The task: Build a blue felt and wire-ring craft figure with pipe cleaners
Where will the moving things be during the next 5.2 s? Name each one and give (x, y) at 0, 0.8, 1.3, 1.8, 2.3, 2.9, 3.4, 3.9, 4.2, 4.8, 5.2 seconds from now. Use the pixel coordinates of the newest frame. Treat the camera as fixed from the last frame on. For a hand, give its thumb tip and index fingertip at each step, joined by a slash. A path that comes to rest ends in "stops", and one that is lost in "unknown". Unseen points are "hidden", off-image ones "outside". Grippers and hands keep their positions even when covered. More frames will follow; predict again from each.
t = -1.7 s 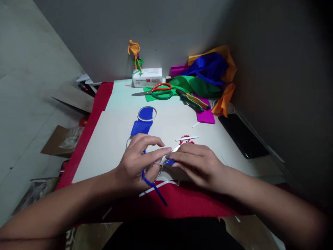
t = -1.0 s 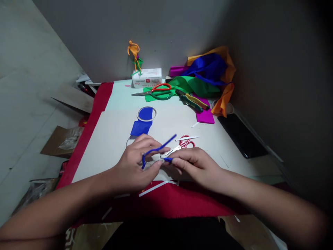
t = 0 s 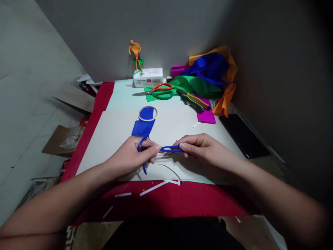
wire figure with blue-wrapped limbs: (159, 149) (153, 175) (154, 173) (156, 173) (156, 173) (155, 173) (154, 173) (153, 172) (152, 173) (146, 170) (140, 170)
small red-handled scissors: (183, 143) (183, 143) (183, 143) (183, 143) (183, 143) (183, 143) (183, 143) (180, 143) (180, 143) (179, 139) (183, 159)
white paper strip: (188, 138) (188, 138) (188, 138) (188, 138) (188, 138) (188, 138) (183, 138) (182, 136) (188, 135) stops
left hand: (162, 149)/(157, 161) (167, 161)/(175, 176) (168, 164)/(170, 175) (169, 165)/(170, 174) (170, 163)/(170, 172) (172, 165)/(171, 176) (170, 160)/(171, 168) (169, 158)/(169, 167) (170, 158)/(169, 168) (165, 157)/(163, 165) (162, 157)/(157, 168)
right hand: (178, 145)/(178, 153) (172, 160)/(169, 166) (172, 159)/(171, 154) (175, 154)/(168, 152) (175, 153)/(168, 153) (176, 150)/(167, 153) (186, 138)/(179, 137) (189, 139)/(182, 141) (188, 143)/(183, 144) (188, 139)/(188, 139) (184, 173)/(192, 173)

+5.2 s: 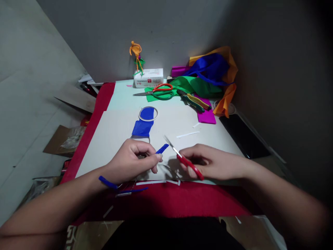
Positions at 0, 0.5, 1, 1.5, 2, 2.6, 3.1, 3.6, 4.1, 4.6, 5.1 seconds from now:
wire figure with blue-wrapped limbs: (140, 170) (139, 172) (139, 172) (138, 171) (138, 173) (136, 173) (135, 173) (135, 174) (117, 168) (105, 159) (116, 157)
small red-handled scissors: (183, 159) (183, 163) (184, 164) (182, 161) (179, 166) (179, 166) (176, 163) (187, 131) (166, 170) (178, 154) (169, 153)
white paper strip: (188, 135) (188, 135) (188, 135) (188, 135) (188, 135) (188, 135) (188, 135) (175, 157) (162, 179) (148, 195) (148, 195)
left hand: (162, 157)/(157, 167) (162, 157)/(154, 168) (161, 158)/(153, 171) (159, 156)/(152, 167) (162, 155)/(160, 168) (161, 155)/(161, 167) (158, 155)/(159, 166) (159, 153)/(160, 165) (142, 134)/(146, 143) (125, 121)/(133, 130) (141, 128)/(143, 137)
right hand: (184, 173)/(192, 173) (186, 180)/(195, 176) (187, 183)/(197, 178) (183, 175)/(198, 176) (179, 182)/(190, 182) (179, 179)/(188, 184) (177, 176)/(191, 181) (187, 137)/(190, 141) (164, 180)/(151, 170) (178, 162)/(171, 144) (175, 155)/(175, 150)

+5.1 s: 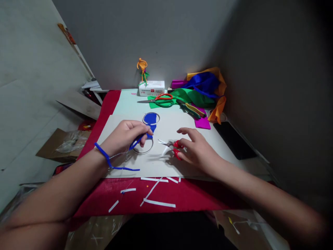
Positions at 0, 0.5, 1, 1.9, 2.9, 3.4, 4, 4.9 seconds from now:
wire figure with blue-wrapped limbs: (129, 150) (132, 155) (132, 155) (132, 154) (147, 170) (163, 130) (155, 143) (175, 133)
small red-handled scissors: (174, 147) (173, 145) (171, 148) (194, 131) (191, 130) stops
left hand: (150, 127)/(152, 135) (163, 138)/(159, 150) (160, 148)/(157, 150) (159, 153)/(154, 151) (166, 179)/(159, 176) (168, 149)/(160, 154) (167, 156)/(157, 163) (164, 148)/(152, 155)
right hand: (177, 152)/(177, 149) (177, 149)/(179, 142) (175, 152)/(177, 144) (200, 134)/(201, 137) (170, 168)/(164, 163) (178, 145)/(178, 148) (170, 158)/(173, 161) (186, 146)/(184, 139)

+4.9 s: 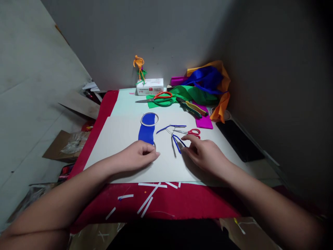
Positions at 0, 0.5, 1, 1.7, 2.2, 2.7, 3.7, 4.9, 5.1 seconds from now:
small blue fabric piece: (147, 130) (147, 130) (146, 131) (145, 130) (160, 166) (165, 159) (168, 152) stops
left hand: (160, 153)/(147, 161) (149, 139)/(147, 144) (139, 130)/(143, 122) (138, 131)/(144, 125) (148, 146)/(158, 137) (159, 170)/(168, 150) (161, 171)/(166, 157) (154, 186)/(167, 166) (159, 178)/(168, 160)
right hand: (186, 149)/(183, 141) (182, 151)/(176, 149) (150, 146)/(146, 142) (155, 139)/(148, 138) (176, 178)/(171, 179) (180, 170)/(172, 169) (174, 164)/(167, 158) (176, 161)/(176, 158) (177, 160)/(177, 158)

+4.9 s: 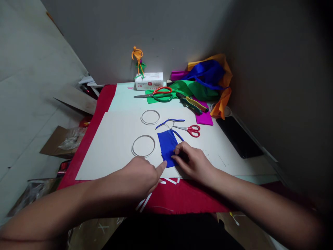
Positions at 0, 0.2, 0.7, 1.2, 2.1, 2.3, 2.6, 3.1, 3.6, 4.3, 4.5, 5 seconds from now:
small blue fabric piece: (168, 148) (170, 149) (169, 149) (166, 142) (164, 147) (163, 147) (163, 150) (166, 146) (163, 145) (164, 143) (165, 143) (166, 148)
thin white ring: (143, 146) (143, 146) (143, 146) (143, 146) (143, 146) (143, 146) (140, 141) (154, 136) stops
left hand: (153, 182)/(166, 162) (158, 174)/(167, 156) (159, 173)/(165, 160) (159, 157)/(162, 142) (165, 158)/(156, 162) (161, 160)/(155, 165) (156, 154)/(146, 159) (156, 151)/(159, 143) (159, 155)/(163, 147) (160, 157)/(163, 146) stops
right hand: (176, 157)/(176, 155) (177, 157)/(177, 154) (176, 157)/(175, 153) (174, 149)/(172, 146) (175, 154)/(174, 154) (174, 154)/(173, 154) (172, 158)/(170, 158) (173, 158)/(170, 156) (175, 160)/(171, 159) (170, 161)/(167, 160) (171, 171)/(164, 163) (168, 196)/(163, 164)

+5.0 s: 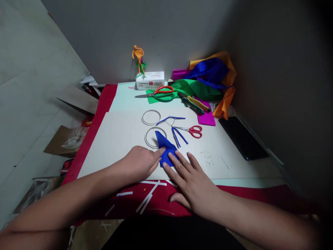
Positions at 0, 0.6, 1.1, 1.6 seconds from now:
small blue fabric piece: (167, 149) (167, 151) (162, 153) (168, 163)
left hand: (160, 160)/(164, 148) (156, 166)/(166, 156) (157, 165)/(162, 161) (171, 174)/(166, 174)
right hand: (169, 198)/(164, 165) (178, 169)/(174, 148) (175, 156)/(168, 139) (171, 156)/(170, 152)

